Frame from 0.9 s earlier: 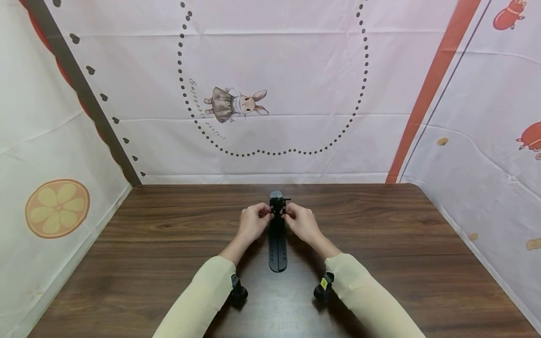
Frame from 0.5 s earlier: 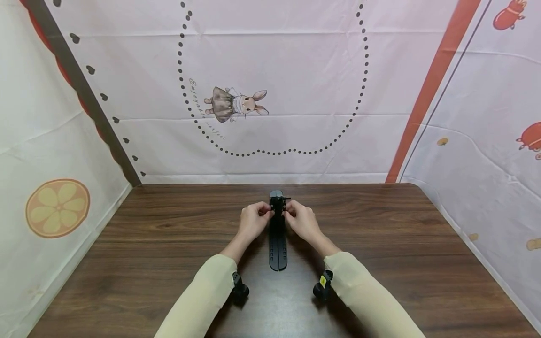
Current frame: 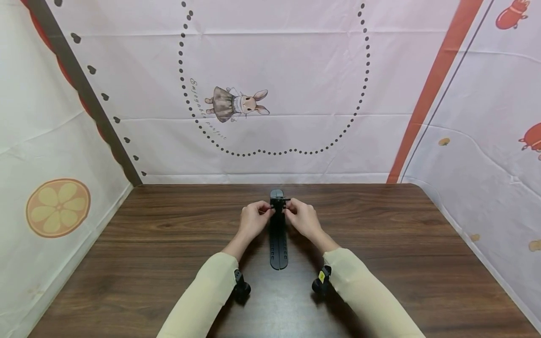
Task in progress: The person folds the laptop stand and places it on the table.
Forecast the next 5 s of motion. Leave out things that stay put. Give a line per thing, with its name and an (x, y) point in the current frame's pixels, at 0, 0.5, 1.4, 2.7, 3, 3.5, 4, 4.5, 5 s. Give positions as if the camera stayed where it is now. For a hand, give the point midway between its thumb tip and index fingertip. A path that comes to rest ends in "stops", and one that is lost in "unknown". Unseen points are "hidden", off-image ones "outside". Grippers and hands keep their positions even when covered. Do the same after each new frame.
right hand: (282, 211) (282, 208) (282, 204) (282, 199) (283, 201) (280, 204) (281, 207) (280, 212) (281, 215)

